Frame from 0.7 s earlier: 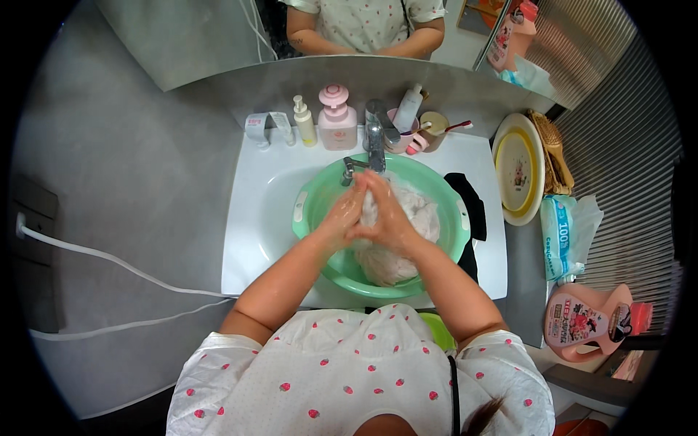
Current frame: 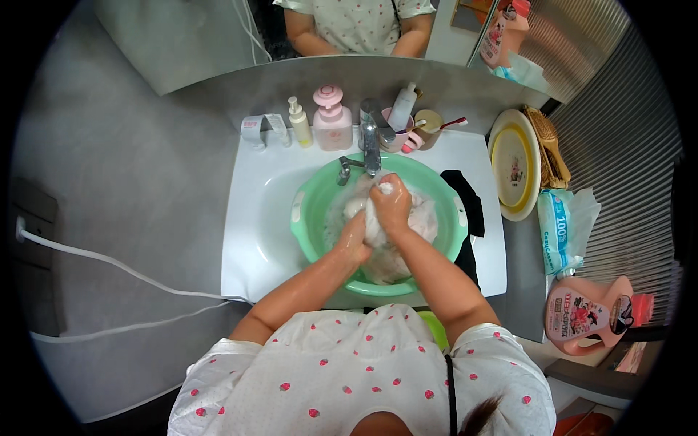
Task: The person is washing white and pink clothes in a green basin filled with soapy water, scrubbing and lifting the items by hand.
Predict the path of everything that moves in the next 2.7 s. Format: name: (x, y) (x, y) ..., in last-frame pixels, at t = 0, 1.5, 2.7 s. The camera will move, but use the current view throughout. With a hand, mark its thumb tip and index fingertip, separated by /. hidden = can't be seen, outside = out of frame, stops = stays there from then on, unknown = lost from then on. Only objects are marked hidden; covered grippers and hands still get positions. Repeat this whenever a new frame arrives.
left hand: (366, 203)/(379, 203) (378, 235)/(373, 211) (341, 189)/(360, 196)
right hand: (369, 193)/(375, 188) (370, 211)/(371, 195) (345, 211)/(350, 215)

